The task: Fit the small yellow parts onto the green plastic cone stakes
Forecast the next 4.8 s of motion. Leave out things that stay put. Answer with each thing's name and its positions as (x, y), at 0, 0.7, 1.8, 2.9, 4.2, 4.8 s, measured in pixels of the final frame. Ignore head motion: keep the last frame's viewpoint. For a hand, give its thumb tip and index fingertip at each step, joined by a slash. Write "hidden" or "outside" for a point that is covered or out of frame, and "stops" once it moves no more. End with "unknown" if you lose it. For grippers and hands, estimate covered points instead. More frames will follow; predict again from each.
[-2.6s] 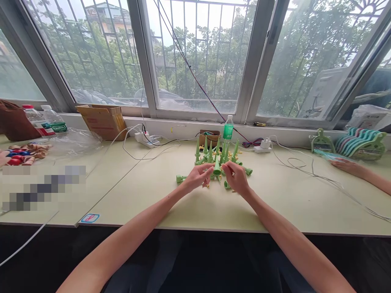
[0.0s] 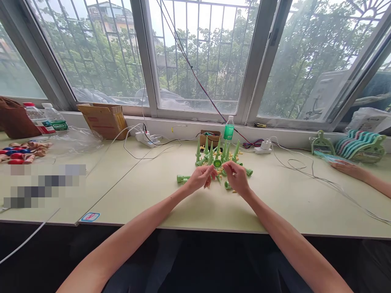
left hand: (215, 166)/(216, 177) (216, 170)/(218, 177) (215, 165)/(215, 176) (219, 173)/(216, 167) (219, 175)/(222, 169) (216, 166)/(214, 172)
right hand: (224, 165)/(224, 171) (223, 166)/(225, 174) (224, 165)/(225, 173) (225, 164)/(228, 175) stops

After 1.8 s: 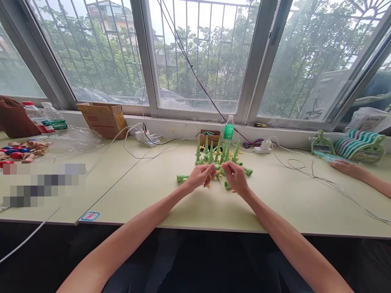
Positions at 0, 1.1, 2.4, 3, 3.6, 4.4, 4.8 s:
green plastic cone stake: (218, 167) (218, 167) (219, 169) (219, 166) (219, 176) (216, 171) (217, 175)
left hand: (215, 164)/(215, 176) (219, 173)/(216, 166) (219, 175)/(222, 168) (216, 166)/(214, 172) (218, 172)/(214, 178) (219, 173)/(210, 175) (220, 170)/(217, 174)

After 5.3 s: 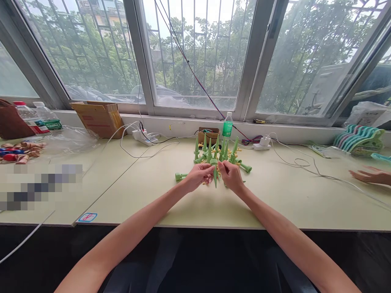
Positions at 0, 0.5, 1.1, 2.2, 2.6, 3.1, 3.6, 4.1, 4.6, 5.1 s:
left hand: (217, 167)/(214, 173) (216, 169)/(216, 165) (218, 171)/(217, 168) (216, 175)/(210, 178) (216, 174)/(213, 172) (216, 174)/(212, 172) (216, 176)/(211, 176) (214, 176)/(210, 177) stops
right hand: (219, 163)/(225, 173) (221, 161)/(228, 173) (220, 162)/(227, 173) (222, 172)/(217, 170) (222, 173)/(218, 170) (222, 174)/(218, 169) (223, 172)/(221, 168) (221, 175)/(222, 174) (224, 181)/(223, 181) (221, 172)/(222, 174)

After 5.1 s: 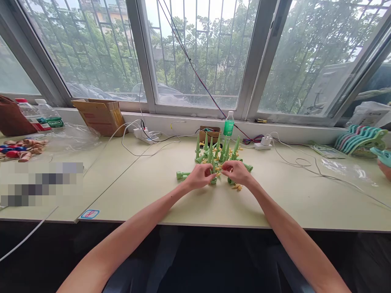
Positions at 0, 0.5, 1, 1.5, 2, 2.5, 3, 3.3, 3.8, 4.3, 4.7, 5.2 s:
green plastic cone stake: (213, 175) (216, 174) (217, 174) (215, 172) (214, 169) (212, 163) stops
left hand: (216, 175)/(210, 177) (220, 177)/(212, 178) (221, 177)/(213, 178) (218, 172)/(210, 175) (217, 171)/(211, 174) (215, 168)/(212, 171) (215, 168)/(211, 171) (216, 167)/(212, 168) (216, 163)/(211, 167) (217, 165)/(212, 168) stops
right hand: (223, 171)/(223, 173) (221, 168)/(223, 169) (220, 168)/(221, 170) (220, 166)/(221, 167) (218, 166)/(220, 169) (219, 167)/(218, 168) (219, 164)/(225, 175) (220, 164)/(221, 171) (220, 165)/(220, 168) (220, 163)/(225, 173) (219, 167)/(220, 169) (220, 163)/(226, 176)

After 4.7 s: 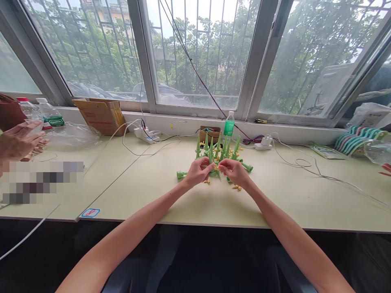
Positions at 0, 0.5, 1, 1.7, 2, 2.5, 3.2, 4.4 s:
green plastic cone stake: (211, 164) (212, 164) (212, 165) (211, 164) (211, 164) (211, 163) (210, 161) (197, 155)
left hand: (217, 164)/(210, 169) (218, 166)/(212, 170) (218, 166)/(212, 170) (216, 165)/(214, 166) (216, 165)/(214, 166) (215, 165)/(213, 165) (214, 166)/(212, 165) (204, 156)/(203, 156)
right hand: (219, 166)/(220, 169) (220, 163)/(226, 176) (219, 164)/(225, 174) (219, 165)/(221, 172) (218, 167)/(220, 172) (217, 168)/(218, 170) (216, 169)/(218, 172) (219, 163)/(223, 175)

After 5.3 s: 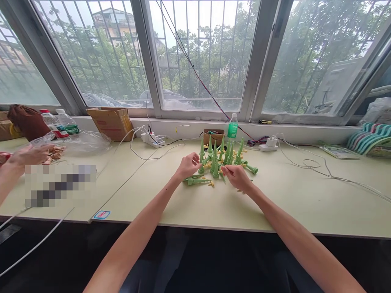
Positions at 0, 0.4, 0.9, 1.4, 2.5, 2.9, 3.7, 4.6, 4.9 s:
green plastic cone stake: (201, 165) (201, 166) (201, 166) (201, 164) (210, 177) (211, 178) (212, 177) (215, 173) (215, 168)
small yellow plastic part: (222, 169) (222, 169) (232, 163) hidden hidden hidden hidden hidden hidden
small yellow plastic part: (212, 184) (212, 184) (212, 184) (213, 183) (215, 175) (215, 175) (215, 173) (216, 172) (222, 171)
left hand: (202, 164)/(200, 161) (198, 177)/(196, 178) (200, 169)/(197, 171) (204, 160)/(199, 161) (216, 170)/(210, 172) (216, 170)/(210, 172) (217, 171)/(210, 172) (218, 172)/(214, 175) (211, 160)/(209, 171)
right hand: (223, 167)/(227, 178) (221, 169)/(229, 178) (233, 158)/(234, 168) (212, 181)/(212, 178) (219, 177)/(217, 178) (219, 176)/(217, 177) (218, 174)/(217, 177) (219, 171)/(224, 180) (222, 165)/(225, 174)

